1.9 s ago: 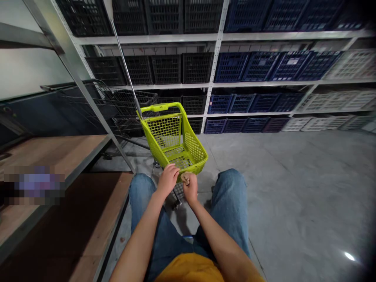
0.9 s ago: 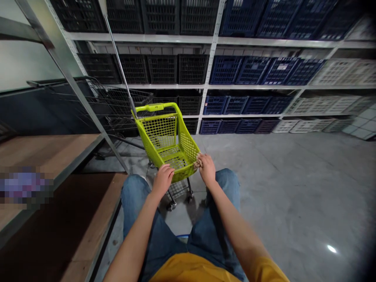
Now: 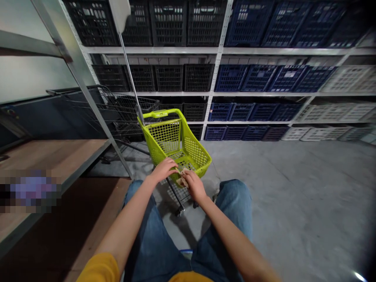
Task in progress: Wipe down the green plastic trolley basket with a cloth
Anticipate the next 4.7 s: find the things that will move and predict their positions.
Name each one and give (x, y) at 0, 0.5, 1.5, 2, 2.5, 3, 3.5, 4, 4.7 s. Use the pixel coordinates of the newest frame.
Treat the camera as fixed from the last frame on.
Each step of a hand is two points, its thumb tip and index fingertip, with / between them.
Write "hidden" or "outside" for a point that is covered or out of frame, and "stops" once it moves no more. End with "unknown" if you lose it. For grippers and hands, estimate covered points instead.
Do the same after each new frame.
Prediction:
green plastic shopping trolley: (175, 151) (172, 151) (167, 150) stops
small beige cloth: (183, 178) (189, 183) (186, 190) (185, 188) (189, 184) (194, 179) (188, 178) stops
right hand: (187, 182)/(181, 176) (188, 184)/(185, 181) (188, 188)/(183, 186) (190, 188)/(186, 185) unknown

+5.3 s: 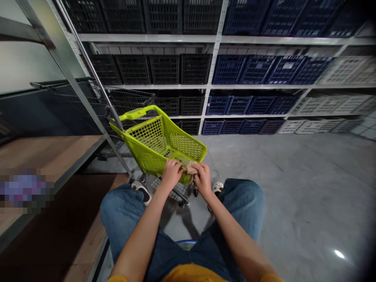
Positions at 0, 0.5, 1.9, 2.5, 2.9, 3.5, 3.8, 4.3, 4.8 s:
small beige cloth: (192, 168) (185, 188) (190, 169) (192, 167) (202, 158) (197, 163) (201, 156) (200, 161) (190, 180)
left hand: (183, 170)/(185, 167) (185, 170)/(184, 169) (183, 171)/(183, 169) (181, 173)/(182, 171) (182, 174)/(181, 172) stops
right hand: (195, 174)/(190, 167) (188, 190)/(183, 188) (193, 173)/(188, 169) (194, 173)/(190, 168) (205, 160)/(201, 157) (200, 165)/(195, 162) (204, 157)/(201, 153) (203, 163)/(200, 159) (192, 182)/(194, 176)

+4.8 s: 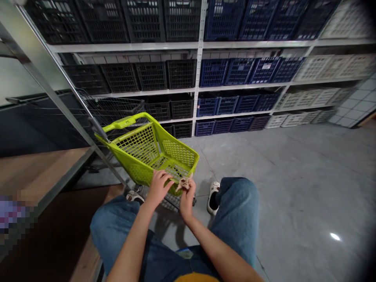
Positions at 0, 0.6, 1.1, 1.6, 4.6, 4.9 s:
small beige cloth: (184, 184) (198, 162) (199, 162) (184, 185) (192, 182) (194, 179)
right hand: (187, 186)/(188, 180) (198, 167)/(197, 166) (201, 169)/(197, 163) (191, 185)/(186, 179) (189, 182)/(192, 180) (191, 178)/(194, 176)

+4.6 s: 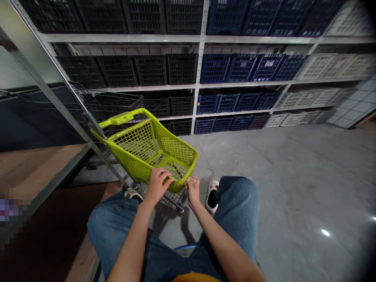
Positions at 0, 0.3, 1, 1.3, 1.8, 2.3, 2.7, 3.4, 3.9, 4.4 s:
green plastic shopping trolley: (150, 151) (151, 152) (152, 151) (152, 151) (158, 151) (159, 152) (155, 154) (151, 163) (150, 165) (148, 165)
small beige cloth: (192, 181) (194, 178) (202, 155) (191, 173) (201, 168) (202, 165) (187, 159) (179, 166) (195, 165) (204, 161)
left hand: (172, 179)/(172, 177) (172, 180)/(172, 177) (172, 179)/(172, 177) (175, 177)/(175, 175) (194, 167)/(192, 164) (163, 159)/(162, 158) (170, 162)/(169, 161) (175, 168)/(174, 167) (173, 169)/(172, 168) (173, 170)/(171, 169)
right hand: (188, 181)/(192, 179) (191, 177)/(193, 174) (201, 157)/(202, 152) (192, 181)/(188, 173) (202, 172)/(197, 165) (204, 169)/(201, 162) (188, 164)/(185, 157) (184, 172)/(178, 165) (196, 169)/(193, 165) (205, 166)/(203, 160)

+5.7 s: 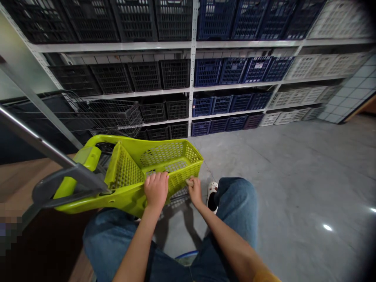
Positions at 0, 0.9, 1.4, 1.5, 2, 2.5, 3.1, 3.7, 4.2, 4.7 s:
small beige cloth: (190, 183) (199, 163) (192, 168) (191, 169) (188, 173) (185, 184) (188, 181) (184, 168) (171, 171) (171, 171)
left hand: (168, 177)/(167, 175) (168, 177)/(167, 175) (168, 176)/(167, 175) (168, 176)/(167, 175) (168, 177)/(167, 175) (168, 177)/(167, 175) (168, 177)/(167, 175) (167, 176)/(167, 174) (166, 177)/(167, 173) (148, 181)/(148, 181)
right hand: (192, 184)/(191, 181) (197, 166)/(201, 163) (192, 170)/(193, 168) (190, 170)/(191, 168) (188, 174)/(188, 172) (185, 185)/(185, 183) (190, 184)/(188, 180) (189, 173)/(182, 166) (177, 177)/(170, 171) (176, 175)/(169, 170)

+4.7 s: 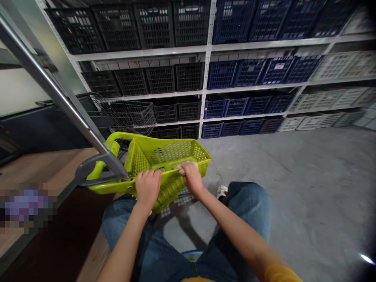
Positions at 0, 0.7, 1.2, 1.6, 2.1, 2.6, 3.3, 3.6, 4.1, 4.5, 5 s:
small beige cloth: (182, 168) (184, 166) (203, 157) (195, 164) (192, 167) (189, 172) (183, 171) (186, 184) (172, 173) (178, 187) (178, 185)
left hand: (160, 175)/(161, 175) (165, 170)/(165, 169) (169, 169)/(168, 169) (171, 169)/(172, 170) (170, 169)/(170, 169) (165, 169)/(165, 168) stops
right hand: (185, 172)/(179, 167) (187, 171)/(182, 163) (204, 165)/(201, 156) (199, 169)/(193, 161) (196, 171)/(190, 163) (192, 175)/(186, 169) (187, 176)/(182, 169) (190, 189)/(186, 185) (175, 177)/(171, 172) (182, 189)/(177, 184) (180, 189)/(175, 183)

